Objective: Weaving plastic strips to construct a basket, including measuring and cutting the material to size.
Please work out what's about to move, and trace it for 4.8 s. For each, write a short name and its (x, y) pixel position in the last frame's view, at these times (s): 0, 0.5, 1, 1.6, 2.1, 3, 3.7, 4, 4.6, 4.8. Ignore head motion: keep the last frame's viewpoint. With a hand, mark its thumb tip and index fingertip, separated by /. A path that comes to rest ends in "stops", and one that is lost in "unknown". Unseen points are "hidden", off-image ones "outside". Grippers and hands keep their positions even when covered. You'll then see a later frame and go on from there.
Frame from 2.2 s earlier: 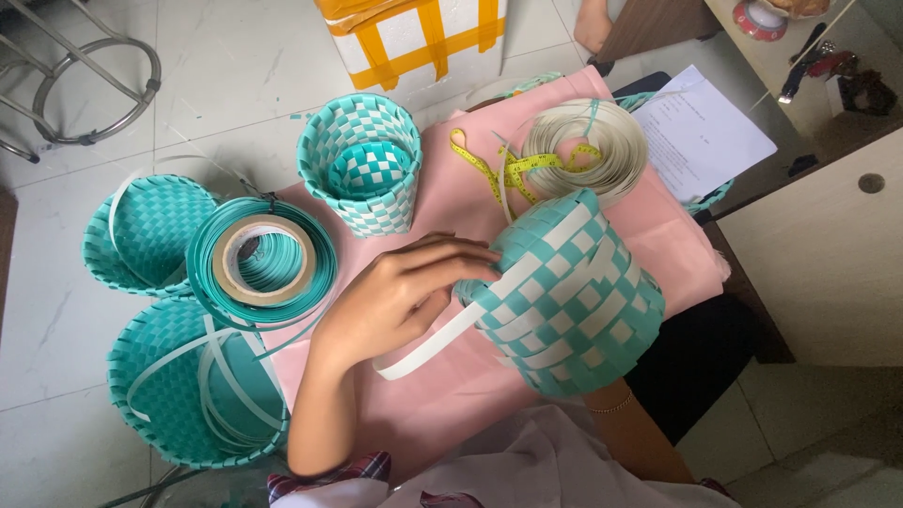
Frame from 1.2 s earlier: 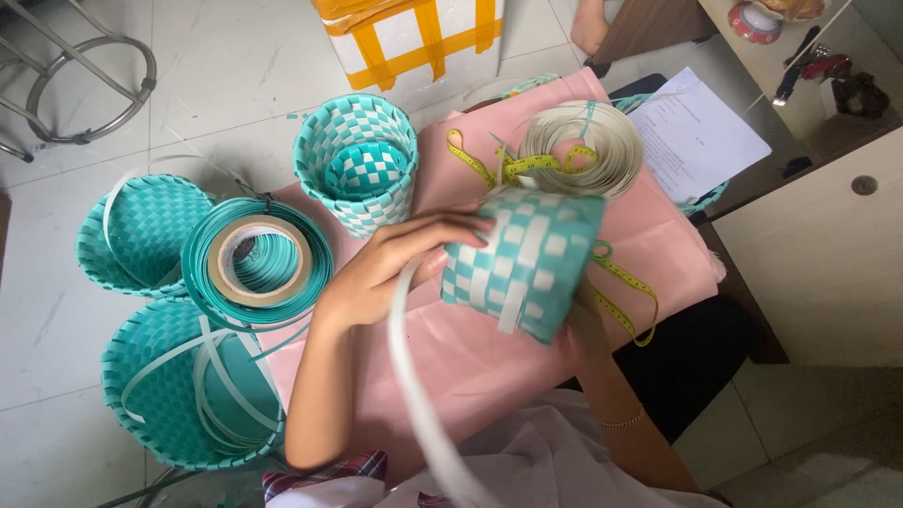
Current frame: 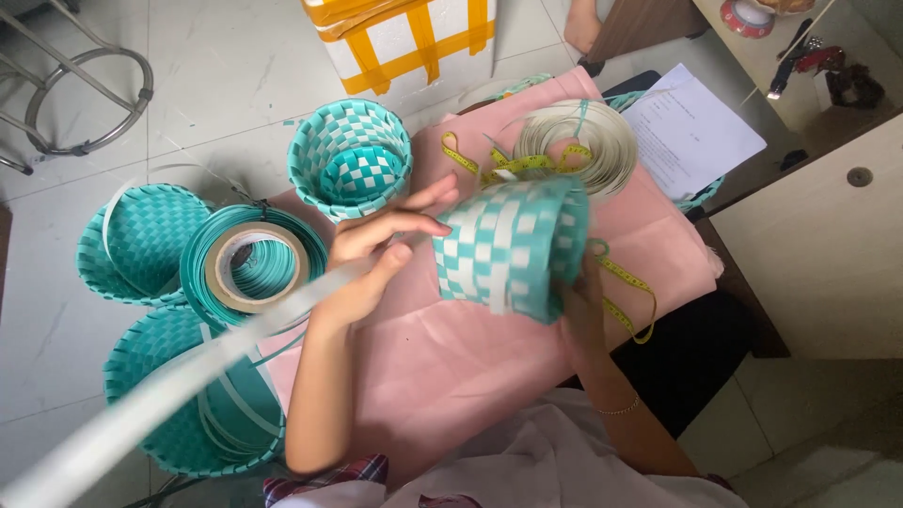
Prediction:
teal and white woven basket: (511, 248) (483, 270) (505, 262) (501, 260) (521, 244) (521, 241) (519, 238) stops
white plastic strip: (212, 360) (272, 375) (260, 377) (300, 294) (376, 182) (396, 162) (401, 158) (384, 151) stops
left hand: (419, 245)/(451, 239) (379, 243)/(440, 250) (329, 374)/(382, 382) (223, 489)/(321, 388) (459, 238)/(435, 248) (477, 255)/(458, 256) (484, 263)/(468, 253) (493, 260)/(484, 257) (488, 257)/(475, 260) (486, 279)/(477, 278)
right hand: (553, 270)/(577, 231) (560, 274)/(553, 243) (558, 258)/(547, 254) (558, 251)/(540, 250) (571, 213)/(554, 218) (571, 207)/(551, 210) (565, 203)/(547, 202) (557, 206)/(538, 206) stops

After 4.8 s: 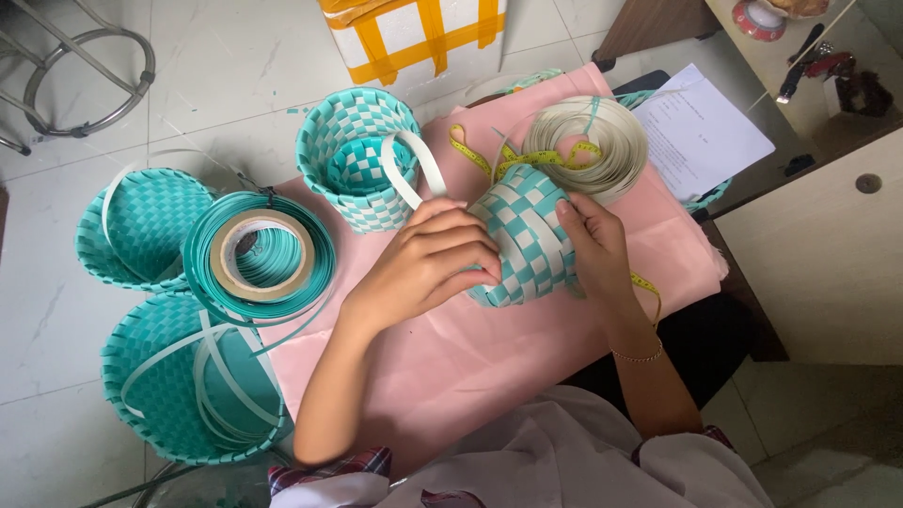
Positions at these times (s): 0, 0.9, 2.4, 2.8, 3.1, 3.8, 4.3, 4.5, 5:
white plastic strip: (401, 134) (420, 130) (427, 139) (401, 104) (399, 107) (400, 124) (418, 132) (418, 127) (402, 102)
left hand: (501, 273)/(491, 272) (464, 223)/(445, 232) (463, 236)/(443, 245) (445, 212)/(423, 222) (451, 209)/(436, 219) (447, 224)/(441, 230) (463, 237)/(442, 243) (462, 232)/(445, 240) (447, 211)/(426, 220)
right hand: (568, 203)/(549, 204) (548, 227)/(546, 202) (550, 237)/(551, 206) stops

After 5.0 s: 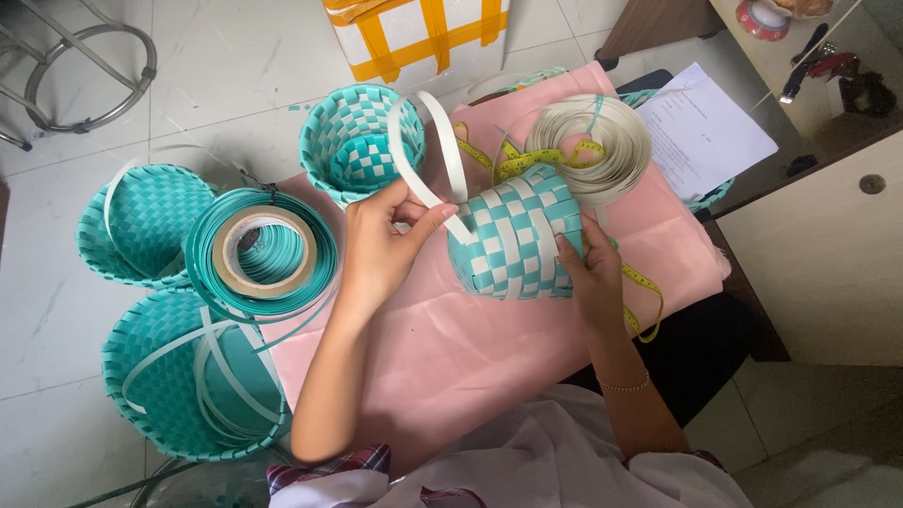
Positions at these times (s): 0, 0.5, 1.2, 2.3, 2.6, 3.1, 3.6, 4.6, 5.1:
teal and white woven basket: (516, 234) (527, 248) (574, 317) (558, 354) (547, 276) (700, 220) (703, 241) (699, 271) (695, 289)
white plastic strip: (409, 96) (424, 85) (564, 132) (422, 104) (359, 117) (281, 276) (259, 363) (366, 420) (358, 416)
left hand: (452, 206)/(431, 215) (440, 190)/(438, 194) (451, 251)/(487, 256) (438, 275)/(451, 272) (418, 326)/(432, 318) (404, 355)/(416, 350) (382, 312)/(450, 323) (399, 286)/(411, 296) (393, 277)/(411, 285)
right hand: (557, 236)/(557, 207) (581, 231)/(574, 214) (663, 309)/(658, 272) (631, 357)/(626, 328) (597, 323)/(584, 298) (604, 305)/(595, 286) (614, 338)/(612, 328) (651, 368)/(652, 361) (654, 336)/(657, 332)

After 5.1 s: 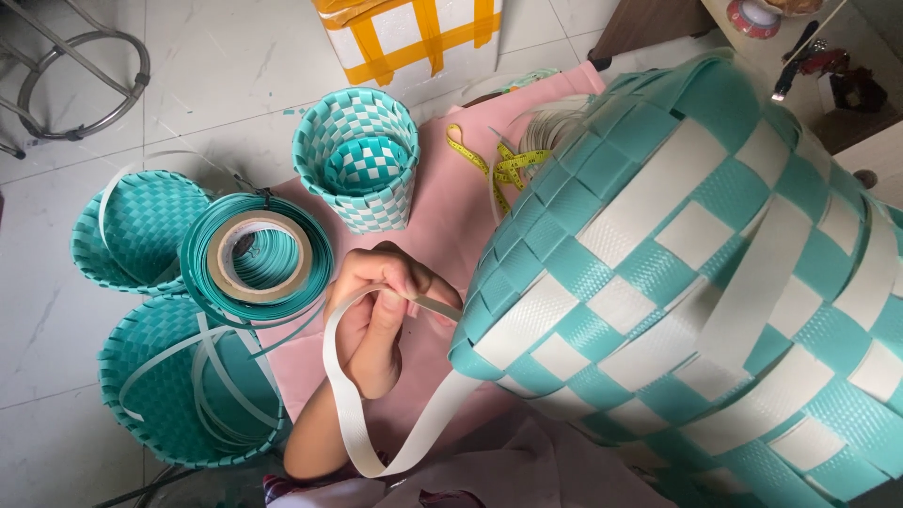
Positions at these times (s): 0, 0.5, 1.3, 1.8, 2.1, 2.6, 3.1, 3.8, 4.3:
teal and white woven basket: (691, 289) (629, 228) (557, 259) (555, 264) (549, 271) (545, 270) (542, 273) (540, 253) (546, 244)
white plastic strip: (353, 430) (357, 443) (325, 144) (357, 126) (372, 122) (413, 146) (407, 112) (433, 114) (429, 123)
left hand: (387, 288)/(405, 296) (424, 297)/(436, 308) (432, 280)/(434, 274) (458, 280)/(459, 273) (449, 273)/(457, 269) (462, 270)/(455, 285) (468, 256)/(460, 279) (480, 216)/(483, 224) (485, 214)/(490, 219)
right hand: (652, 338)/(655, 333) (658, 338)/(661, 334) (584, 318)/(583, 292) (606, 318)/(593, 289) (602, 316)/(585, 284) (584, 309)/(571, 276) (582, 299)/(571, 264) (578, 227)/(575, 222) (507, 290)/(518, 261)

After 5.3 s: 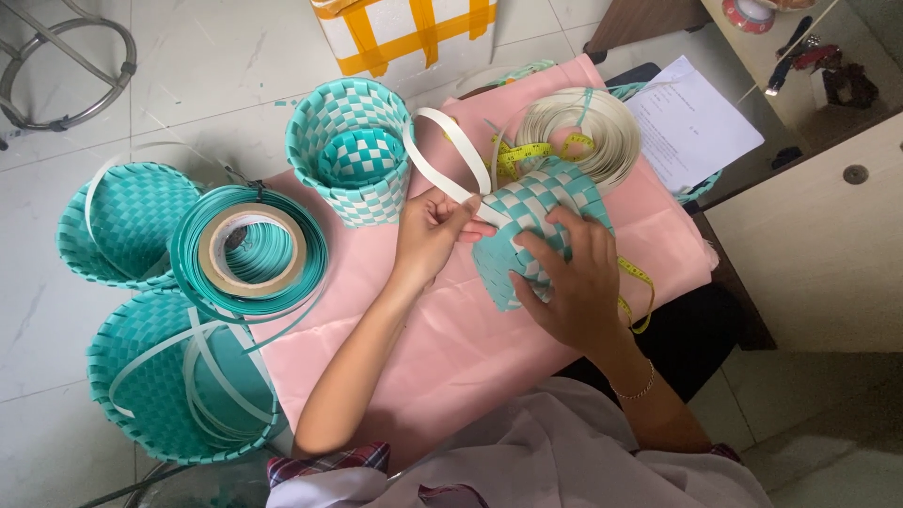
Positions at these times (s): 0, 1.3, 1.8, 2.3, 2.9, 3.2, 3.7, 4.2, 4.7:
white plastic strip: (420, 113) (415, 112) (429, 108) (437, 109) (444, 124) (435, 117) (417, 109) (397, 160) (397, 152)
left hand: (475, 202)/(479, 205) (467, 194)/(470, 203) (478, 199)/(474, 214) (482, 205)/(480, 221) (496, 216)/(481, 234) (491, 206)/(474, 234) (481, 200)/(471, 215) (479, 227)/(476, 226) (490, 221)/(484, 221)

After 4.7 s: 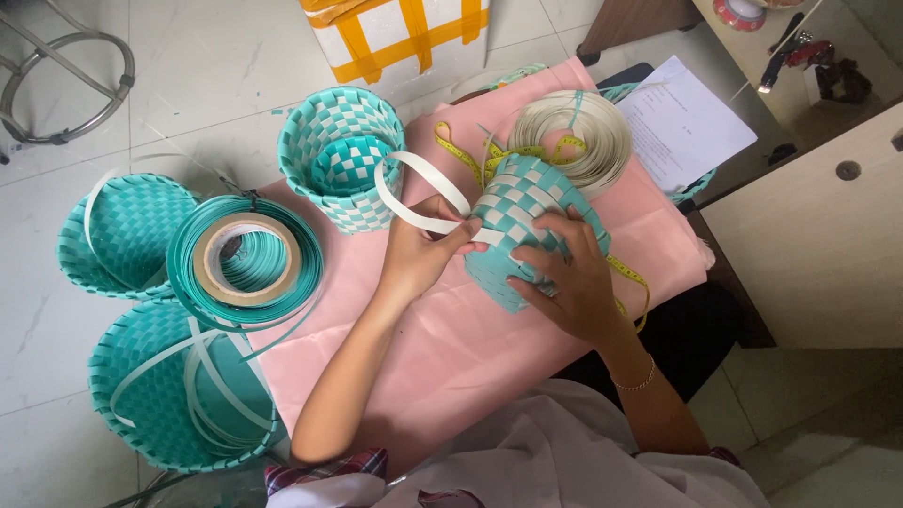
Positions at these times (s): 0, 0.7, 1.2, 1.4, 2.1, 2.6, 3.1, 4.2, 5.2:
teal and white woven basket: (533, 229) (536, 229) (529, 226) (524, 229) (511, 238) (524, 223) (512, 217) (512, 223) (501, 218)
white plastic strip: (385, 159) (471, 218) (500, 240) (500, 243) (448, 223) (434, 142) (411, 126) (386, 120) (363, 169)
left hand: (480, 226)/(474, 226) (483, 250)/(473, 265) (475, 274)/(478, 283) (466, 282)/(478, 288) (450, 289)/(448, 287) (480, 244)/(458, 241) (466, 242)/(456, 236) (469, 218)/(461, 210) (462, 247)/(456, 237)
right hand: (509, 274)/(511, 252) (493, 257)/(521, 225) (499, 253)/(511, 224) (491, 258)/(503, 233) (457, 260)/(468, 236) (476, 268)/(482, 229) (504, 287)/(531, 248) (476, 264)/(515, 204) (469, 277)/(492, 220)

